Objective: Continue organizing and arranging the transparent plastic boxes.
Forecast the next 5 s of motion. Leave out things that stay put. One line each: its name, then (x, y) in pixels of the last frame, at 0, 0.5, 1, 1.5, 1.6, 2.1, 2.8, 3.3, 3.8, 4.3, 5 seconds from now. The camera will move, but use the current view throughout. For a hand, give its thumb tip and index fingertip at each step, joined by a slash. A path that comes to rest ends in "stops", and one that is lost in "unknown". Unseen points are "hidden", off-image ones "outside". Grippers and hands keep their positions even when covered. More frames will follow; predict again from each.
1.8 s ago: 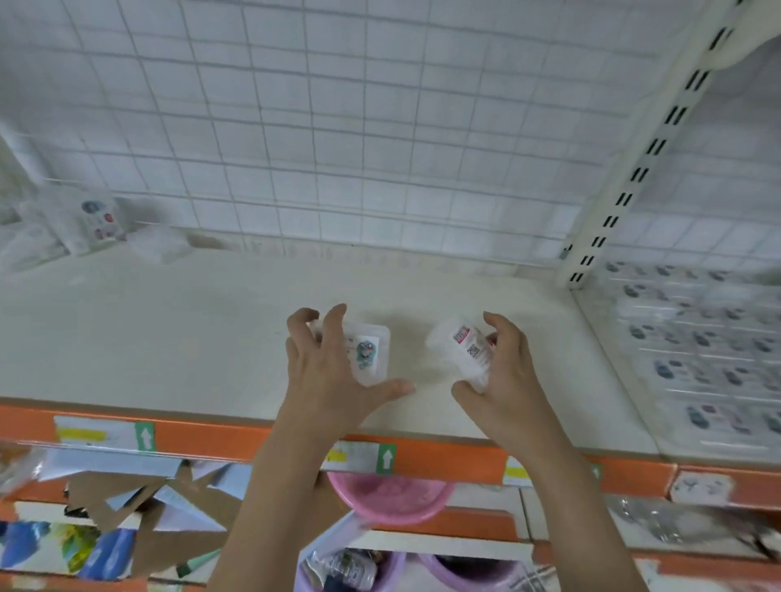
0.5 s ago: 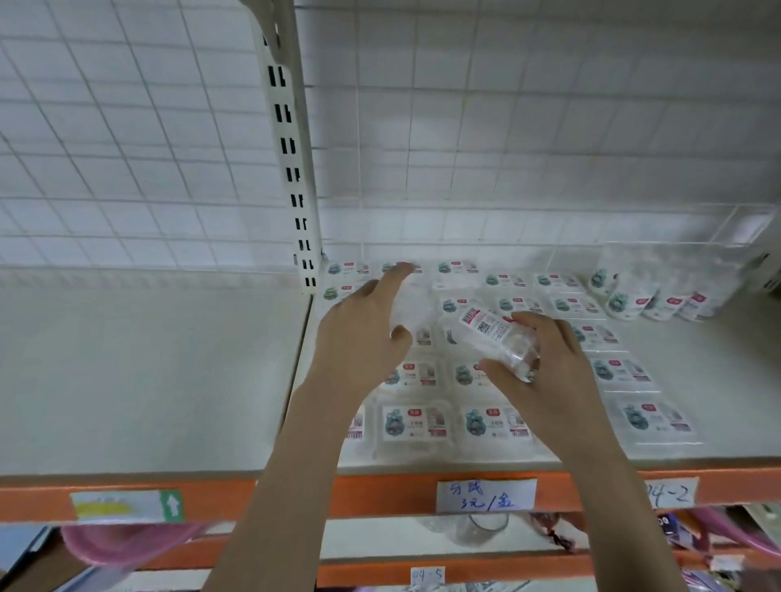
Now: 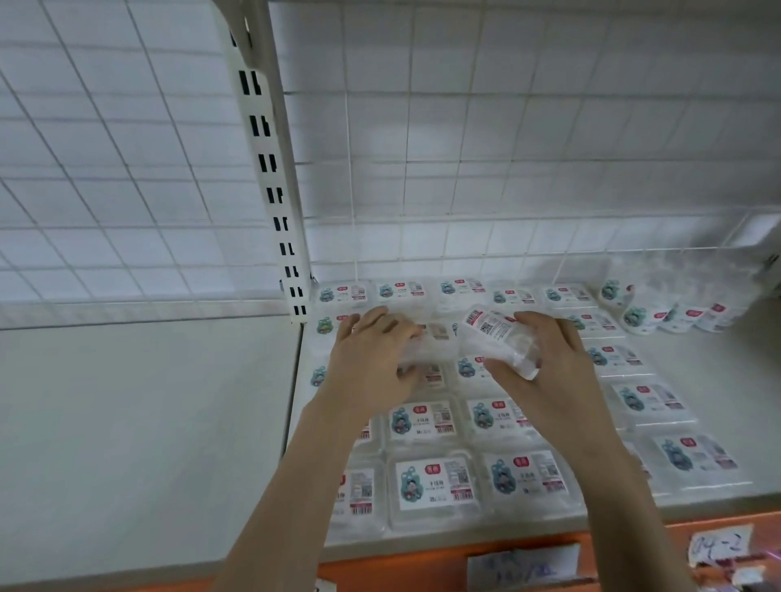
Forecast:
flat clear plastic floss box: (417, 338) (411, 323) stops
round clear plastic floss jar: (500, 338) (509, 328) (657, 325) outside outside (773, 294) hidden hidden hidden hidden hidden
left hand: (424, 358)/(422, 321) (414, 332)/(409, 301) (563, 337)/(544, 311) (715, 352)/(679, 328) (710, 355)/(674, 336) (702, 345)/(669, 322) (378, 372)/(352, 334) (341, 366)/(326, 339) (44, 475)/(42, 442) outside outside
right hand: (488, 364)/(509, 310) (491, 343)/(520, 293) (643, 339)/(659, 274) outside outside (768, 314)/(772, 273) (459, 368)/(451, 329) (395, 374)/(401, 332) (148, 437)/(152, 390) outside outside

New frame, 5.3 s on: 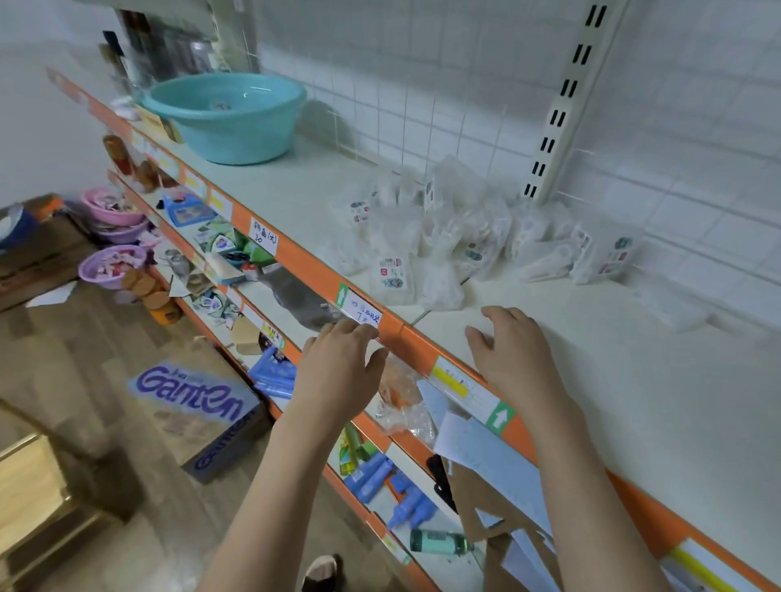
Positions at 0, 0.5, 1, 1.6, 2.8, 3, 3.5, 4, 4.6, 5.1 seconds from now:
flat clear plastic floss box: hidden hidden (406, 234) (517, 286) outside outside hidden hidden hidden hidden
flat clear plastic floss box: (439, 286) (442, 278) (483, 284) (630, 361) outside hidden hidden hidden hidden hidden
left hand: (383, 341)/(376, 325) (372, 259)/(367, 223) (399, 246)/(396, 222) (494, 304)/(512, 275) outside outside unknown
right hand: (473, 324)/(485, 304) (427, 279)/(460, 293) (479, 300)/(512, 271) (615, 374)/(635, 349) outside unknown

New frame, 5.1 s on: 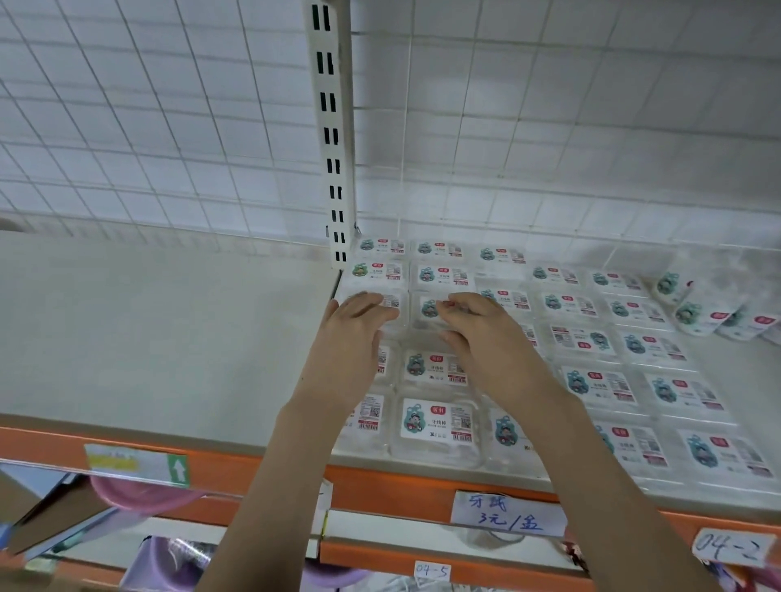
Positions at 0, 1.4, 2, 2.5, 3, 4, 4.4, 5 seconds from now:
flat clear plastic floss box: outside outside outside outside outside (1, 294) (100, 294) (340, 335)
flat clear plastic floss box: outside outside outside outside outside (52, 350) (140, 322) (413, 369)
left hand: (364, 337)/(390, 317) outside outside outside outside outside (79, 317)/(76, 251) (316, 357)/(321, 318)
right hand: (451, 340)/(440, 316) outside outside outside outside (91, 359)/(60, 327) (156, 347)/(167, 313) (415, 386)/(439, 350)

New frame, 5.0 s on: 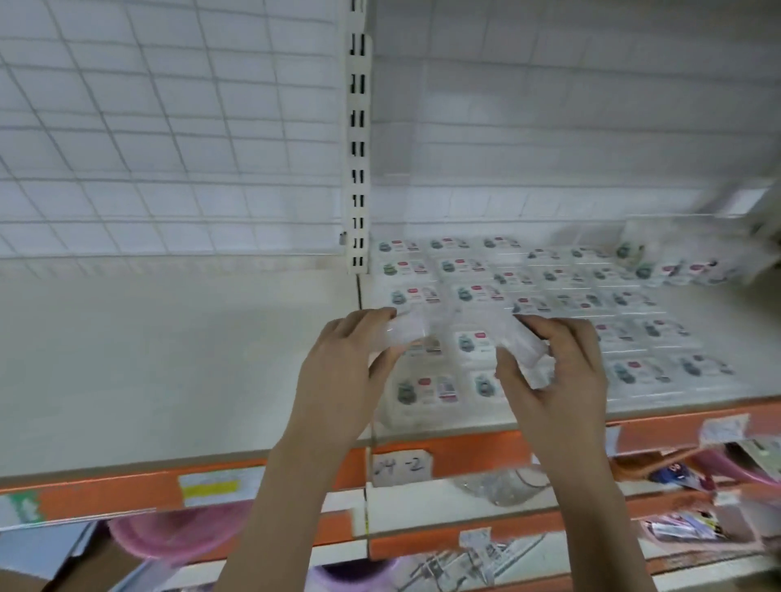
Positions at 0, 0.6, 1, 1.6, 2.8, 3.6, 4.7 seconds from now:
flat clear plastic floss box: (412, 325) (426, 346) (425, 336) stops
flat clear plastic floss box: (508, 334) (503, 359) (491, 329) stops
left hand: (397, 347)/(394, 313) (417, 380)/(427, 348) (421, 371)/(430, 339) (330, 372)/(313, 341) outside outside outside
right hand: (504, 350)/(517, 318) (524, 377)/(501, 340) (505, 348)/(495, 324) (400, 354)/(393, 325) outside outside outside

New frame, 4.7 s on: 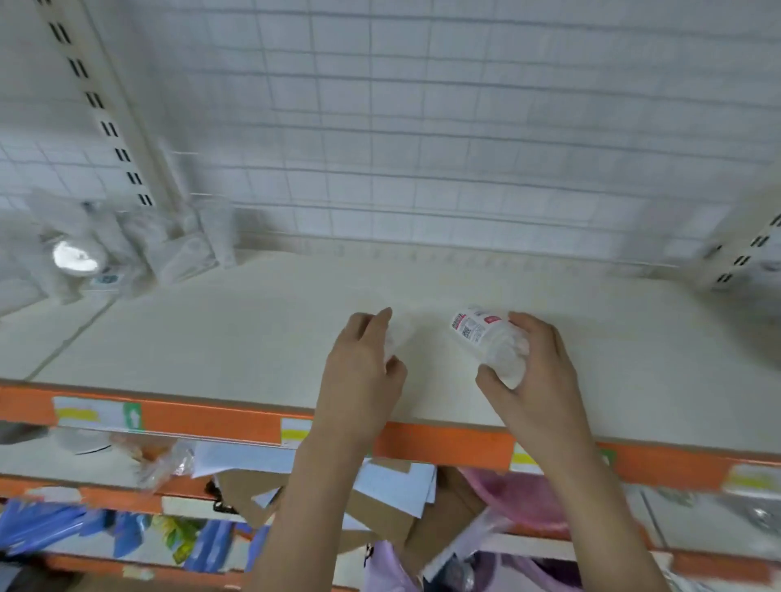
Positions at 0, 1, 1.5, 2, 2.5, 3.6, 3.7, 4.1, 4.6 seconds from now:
flat clear plastic floss box: (387, 341) (771, 345) outside outside outside outside outside outside hidden
round clear plastic floss jar: (491, 341) outside outside outside outside outside outside hidden hidden
left hand: (383, 359)/(386, 307) (759, 373)/outside outside outside outside outside outside outside outside
right hand: (486, 370)/(505, 315) outside outside outside outside outside outside outside outside

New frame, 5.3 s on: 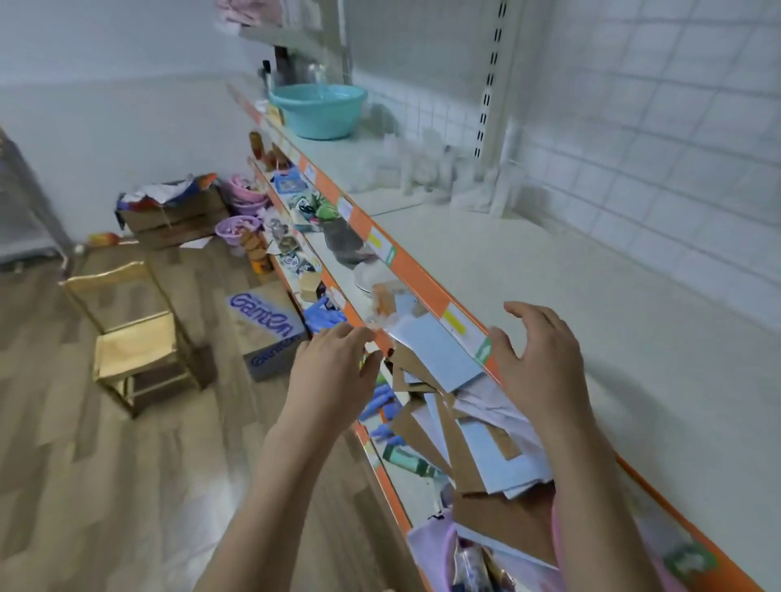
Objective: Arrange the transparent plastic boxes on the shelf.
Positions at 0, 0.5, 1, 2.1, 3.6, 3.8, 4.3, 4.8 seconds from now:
flat clear plastic floss box: (506, 190) (506, 190) (506, 190) (533, 209) outside hidden hidden hidden
flat clear plastic floss box: (472, 198) (472, 198) (464, 195) (566, 265) hidden hidden hidden hidden
left hand: (377, 343)/(373, 327) (376, 224)/(375, 217) (393, 179)/(397, 167) (525, 200)/(544, 186) unknown
right hand: (497, 330)/(505, 310) (444, 227)/(453, 212) (468, 203)/(478, 172) (557, 270)/(569, 255) unknown

